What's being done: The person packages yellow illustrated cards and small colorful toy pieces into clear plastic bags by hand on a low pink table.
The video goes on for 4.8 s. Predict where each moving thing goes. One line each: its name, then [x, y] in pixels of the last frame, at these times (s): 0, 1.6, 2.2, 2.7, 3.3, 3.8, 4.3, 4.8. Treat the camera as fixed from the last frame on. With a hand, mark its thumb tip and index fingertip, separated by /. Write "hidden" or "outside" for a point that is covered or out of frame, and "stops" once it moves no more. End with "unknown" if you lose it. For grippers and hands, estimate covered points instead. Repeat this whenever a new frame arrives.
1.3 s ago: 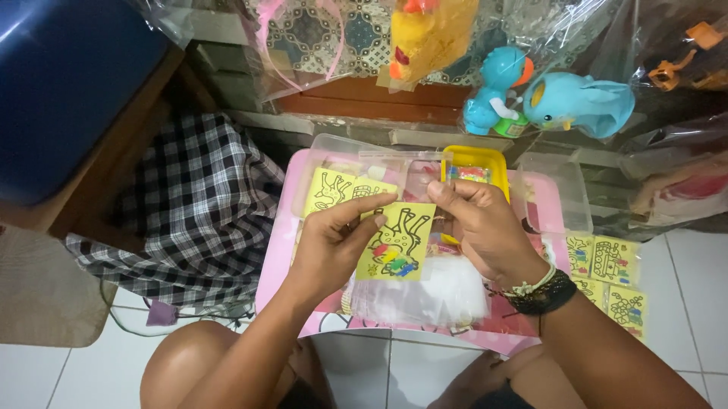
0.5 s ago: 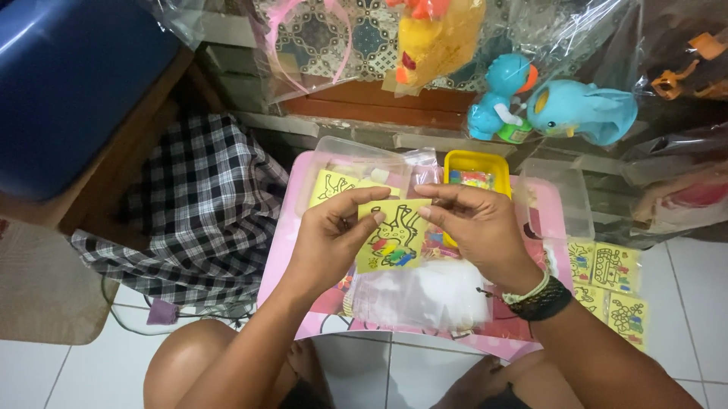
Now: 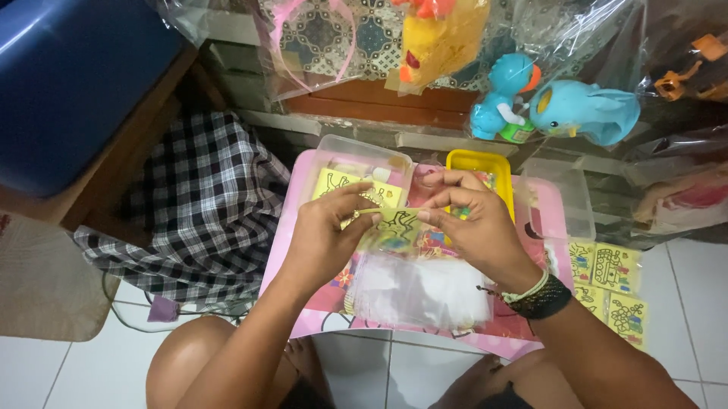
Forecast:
bagged yellow deer card with colorful pieces: [392, 229] [637, 379] [598, 396] [618, 357] stops
clear plastic bag: hidden hidden hidden hidden hidden [391, 271] [410, 228] [420, 256]
right hand: [416, 215]/[416, 209] [655, 383]/[656, 380] [619, 394]/[619, 390] [662, 307]/[661, 301] [397, 285]/[399, 255] [408, 253]/[402, 255] [438, 244]/[430, 245] [439, 249]/[437, 247]

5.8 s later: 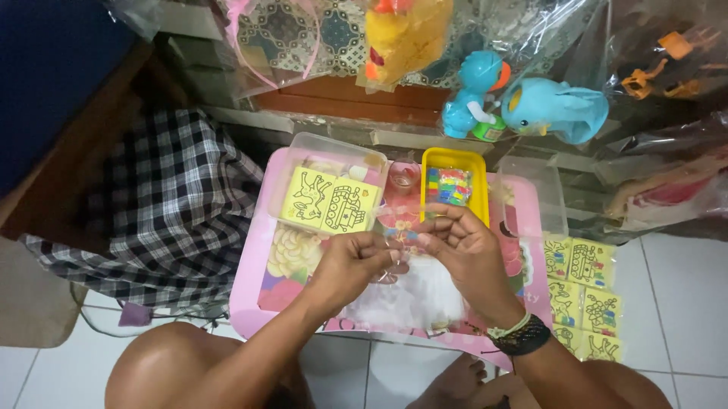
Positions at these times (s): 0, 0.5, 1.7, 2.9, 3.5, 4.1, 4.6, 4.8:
yellow deer card: [308, 195] [308, 195] [300, 200] [421, 146] [415, 165] [348, 242] [338, 220] [330, 221]
clear plastic bag: [407, 259] [402, 276] [263, 143] [353, 224] [358, 235] [351, 234] [341, 205] [337, 207]
left hand: [399, 256]/[402, 248] [388, 265]/[390, 255] [256, 180]/[260, 164] [351, 225]/[353, 208] [355, 225]/[357, 210] [359, 225]/[357, 213] [334, 232]/[333, 218] [324, 233]/[324, 220]
right hand: [418, 238]/[428, 207] [408, 269]/[403, 250] [320, 208]/[329, 174] [453, 155]/[450, 157] [451, 160]/[440, 153] [372, 224]/[371, 210] [406, 178]/[407, 175] [446, 184]/[442, 181]

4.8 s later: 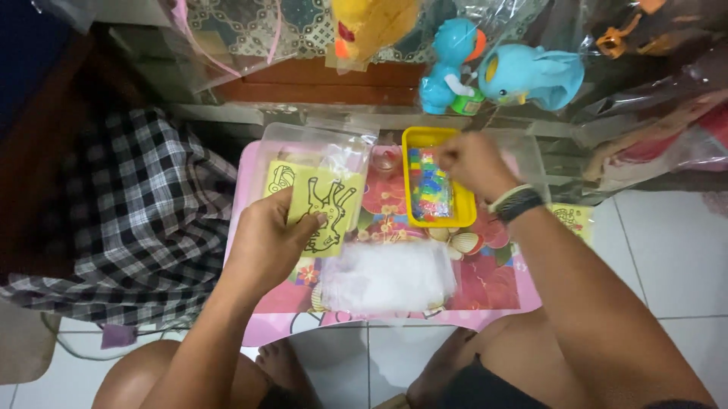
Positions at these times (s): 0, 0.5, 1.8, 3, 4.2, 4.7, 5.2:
yellow deer card: [323, 211] [315, 207] [356, 206] [321, 195] [294, 190] [306, 187] [330, 198]
clear plastic bag: [330, 195] [322, 193] [365, 193] [328, 172] [303, 165] [314, 162] [339, 186]
small bunch of colorful pieces: hidden [438, 177] [407, 157] [327, 185] [303, 179] [313, 175] [336, 193]
thin wooden stick: hidden hidden hidden hidden hidden [399, 125] [360, 152]
left hand: [317, 224]/[316, 210] [309, 220]/[309, 205] [342, 219]/[333, 215] [315, 211]/[310, 198] [289, 206]/[285, 194] [300, 200]/[292, 192] [318, 215]/[304, 214]
right hand: [441, 165]/[436, 162] [447, 180]/[442, 182] [416, 162]/[408, 151] [385, 173]/[387, 165] [390, 154]/[390, 154] [419, 110]/[416, 111] [383, 138]/[383, 134]

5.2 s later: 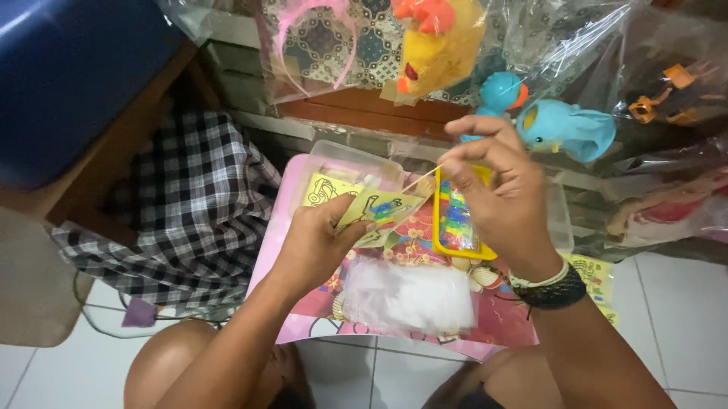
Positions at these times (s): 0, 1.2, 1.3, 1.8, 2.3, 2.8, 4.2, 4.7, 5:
yellow deer card: [379, 215] [390, 226] [388, 232] [392, 231] [381, 228] [379, 224] [726, 346] [609, 403] [582, 397]
clear plastic bag: [389, 206] [390, 214] [389, 218] [392, 215] [382, 222] [379, 224] [726, 346] [609, 403] [582, 397]
small bunch of colorful pieces: [386, 211] [378, 242] [378, 245] [384, 247] [377, 243] [373, 235] [640, 342] outside outside
left hand: [366, 228]/[354, 226] [381, 223]/[385, 205] [371, 210]/[381, 207] [359, 203]/[335, 148] [366, 209]/[371, 183] [363, 215]/[369, 193] unknown
right hand: [444, 168]/[445, 165] [413, 195]/[405, 200] [403, 199]/[396, 197] [427, 178]/[411, 190] [419, 200]/[431, 156] [412, 214]/[410, 194] [659, 329]/[667, 323] [603, 403]/[604, 400] [583, 397]/[579, 395]

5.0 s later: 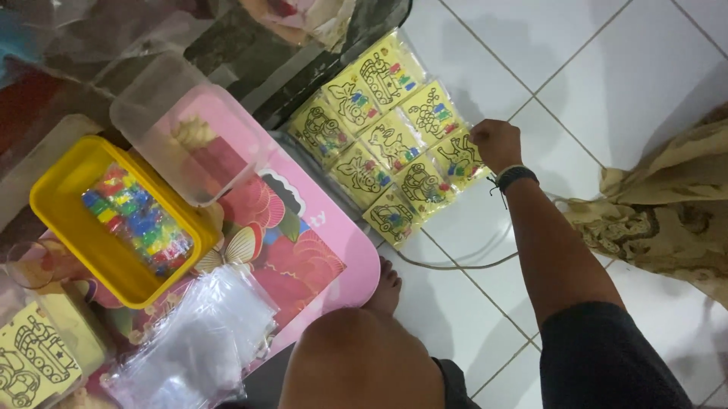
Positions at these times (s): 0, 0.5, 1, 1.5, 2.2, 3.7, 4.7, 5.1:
yellow deer card: [460, 159] [385, 188] [385, 188] [385, 188] [385, 188] [385, 188] hidden hidden
clear plastic bag: [460, 159] [385, 188] [385, 188] [385, 188] [385, 188] [385, 188] hidden hidden
clear plastic bag: hidden hidden hidden [158, 321] [78, 371] outside outside outside
right hand: [475, 135]/[472, 136] [443, 119]/[437, 107] [54, 365]/[40, 345] [149, 315]/[136, 302] [84, 332]/[72, 340] outside outside outside

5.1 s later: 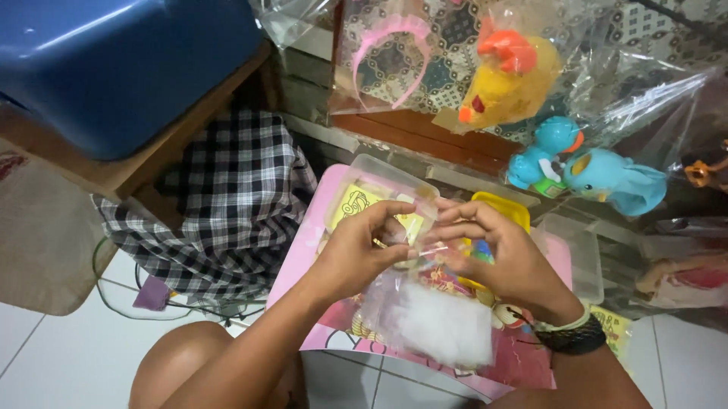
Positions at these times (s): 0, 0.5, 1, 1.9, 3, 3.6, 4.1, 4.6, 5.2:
clear plastic bag: [404, 261] [390, 269] [371, 185] [370, 186] [412, 244] [435, 282] [436, 255] [430, 262] [398, 240]
yellow tank card: [404, 225] [404, 225] [386, 235] [406, 236] [493, 198] [473, 224] [434, 248] [428, 271] [389, 254]
left hand: [411, 258]/[414, 208] [393, 261]/[396, 226] [345, 208]/[352, 189] [342, 209]/[351, 184] [408, 245]/[408, 217] [425, 259]/[425, 256] [428, 247]/[428, 240] [435, 277]/[433, 239] [388, 262]/[386, 247]
right hand: [454, 264]/[440, 226] [417, 231]/[414, 236] [391, 241]/[387, 211] [414, 238]/[413, 221] [510, 206]/[518, 186] [496, 224]/[493, 189] [462, 234]/[458, 221] [452, 238]/[455, 236] [485, 246]/[479, 237]

